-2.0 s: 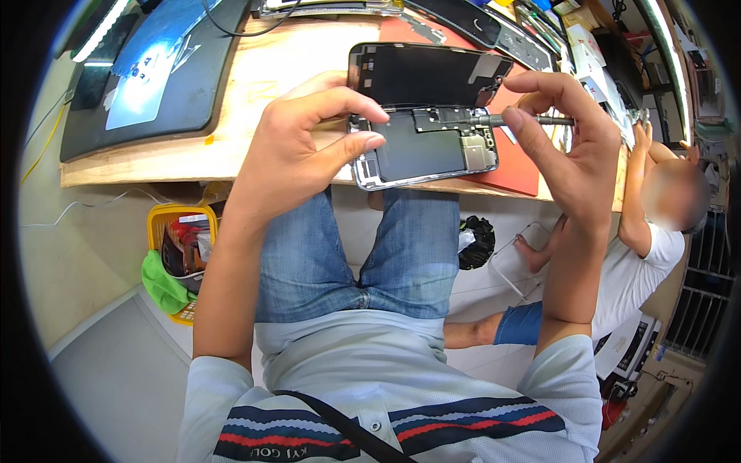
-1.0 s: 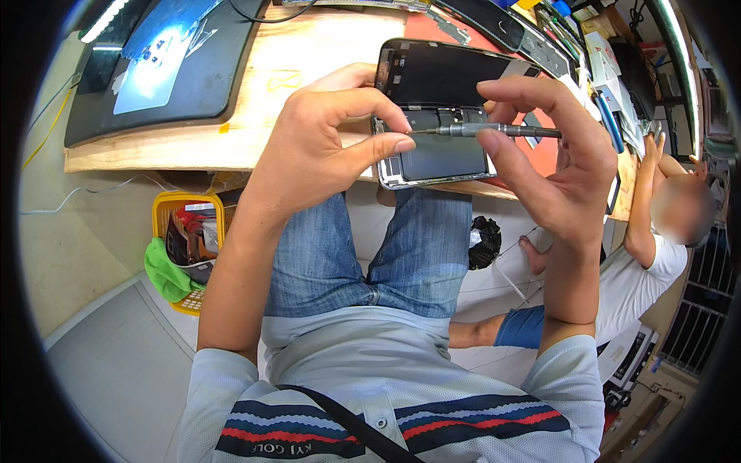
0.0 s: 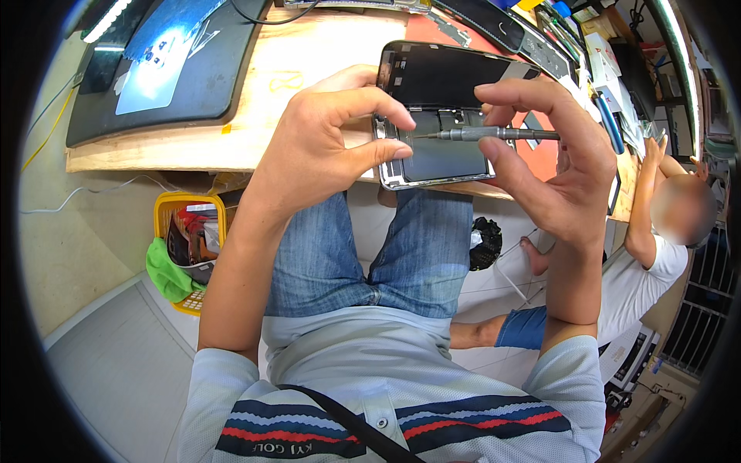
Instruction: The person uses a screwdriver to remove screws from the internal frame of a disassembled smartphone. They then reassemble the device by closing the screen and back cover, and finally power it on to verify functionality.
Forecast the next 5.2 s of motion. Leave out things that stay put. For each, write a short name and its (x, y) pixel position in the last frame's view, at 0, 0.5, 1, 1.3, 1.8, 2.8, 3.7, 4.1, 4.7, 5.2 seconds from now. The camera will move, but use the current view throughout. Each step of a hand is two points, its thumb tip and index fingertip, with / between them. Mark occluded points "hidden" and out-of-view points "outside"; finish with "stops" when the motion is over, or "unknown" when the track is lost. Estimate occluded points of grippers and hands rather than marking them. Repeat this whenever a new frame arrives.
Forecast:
black smartphone with detachable screen: (446, 120) (447, 118) (446, 120) (446, 120) (445, 122) (446, 123) (459, 143) (472, 143) (501, 205) (488, 216)
gray precision screwdriver: (489, 134) (525, 103) (519, 98) (511, 92) (504, 82) (605, 161) (560, 120) stops
left hand: (403, 153)/(405, 125) (395, 152)/(403, 108) (396, 150)/(403, 109) (400, 150)/(404, 106) (396, 153)/(402, 110) (389, 127)/(367, 28) (418, 191)/(454, 116) (451, 174)/(484, 120) (503, 272)/(536, 176) (498, 270)/(529, 179)
right hand: (492, 144)/(488, 89) (529, 111)/(515, 63) (520, 107)/(509, 60) (506, 100)/(495, 64) (495, 71)/(490, 53) (597, 153)/(596, 145) (553, 206)/(554, 202) (425, 240)/(432, 217) (420, 294)/(454, 194) (415, 296)/(438, 216)

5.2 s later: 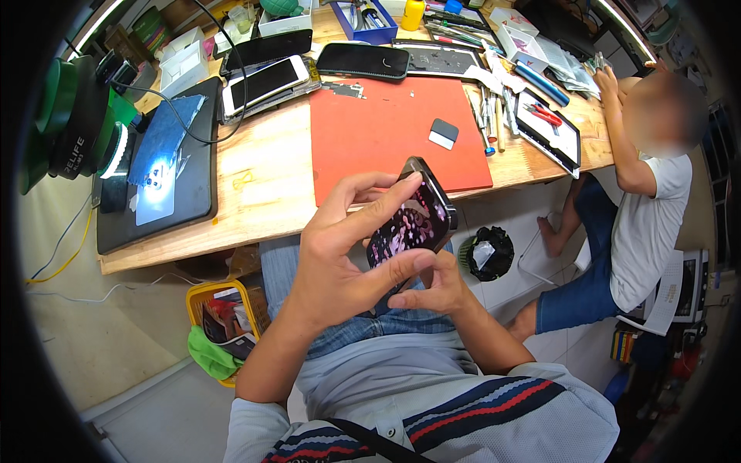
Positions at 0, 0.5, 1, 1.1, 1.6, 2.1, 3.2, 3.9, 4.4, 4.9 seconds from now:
black smartphone with detachable screen: (411, 222) (387, 258) (388, 243) (391, 256) (394, 263) (432, 298) (412, 268) (409, 273) (383, 233) (308, 192)
left hand: (425, 262)/(413, 179) (381, 208)/(375, 189) (369, 208)/(365, 190) (385, 223)/(382, 208) (388, 235)/(387, 229) (410, 338)/(421, 318) (397, 294)/(394, 264) (399, 296)/(396, 259) (367, 282)/(329, 146) (282, 175)/(303, 127)
right hand: (389, 310)/(383, 238) (444, 291)/(367, 283) (425, 242)/(412, 229) (422, 249)/(410, 237) (421, 251)/(411, 244) (433, 244)/(398, 263) (434, 287)/(430, 246) (434, 296)/(421, 256) (432, 282)/(420, 247) (392, 233)/(386, 177)

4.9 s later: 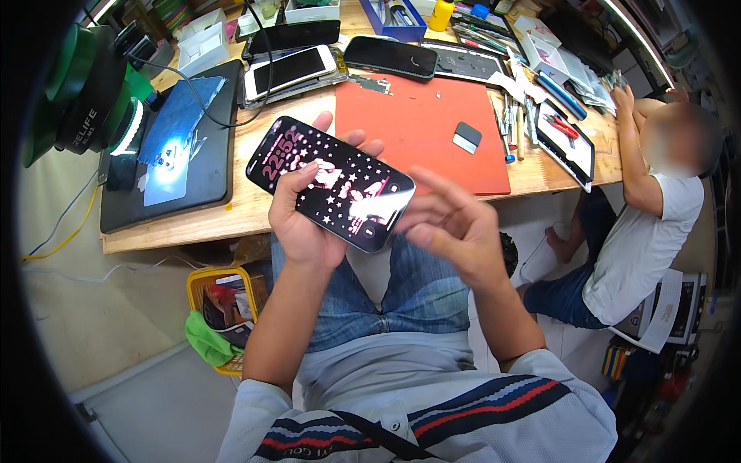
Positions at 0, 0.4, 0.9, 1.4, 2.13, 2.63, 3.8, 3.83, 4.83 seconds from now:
black smartphone with detachable screen: (331, 184) (340, 183) (325, 144) (329, 148) (320, 146) (320, 145) (312, 142) stops
left hand: (307, 164)/(329, 117) (367, 183)/(365, 126) (329, 139)/(328, 101) (332, 143)/(329, 103) (328, 142)/(319, 98) (328, 142)/(319, 97) (327, 136)/(321, 103) (327, 136)/(321, 103) (322, 132)/(318, 96)
right hand: (415, 232)/(410, 175) (427, 186)/(406, 196) (426, 95)/(426, 95) (439, 80)/(447, 85) (389, 155)/(390, 157) (392, 151)/(392, 153) (429, 99)/(431, 94) (429, 99)/(431, 94) (392, 123)/(401, 131)

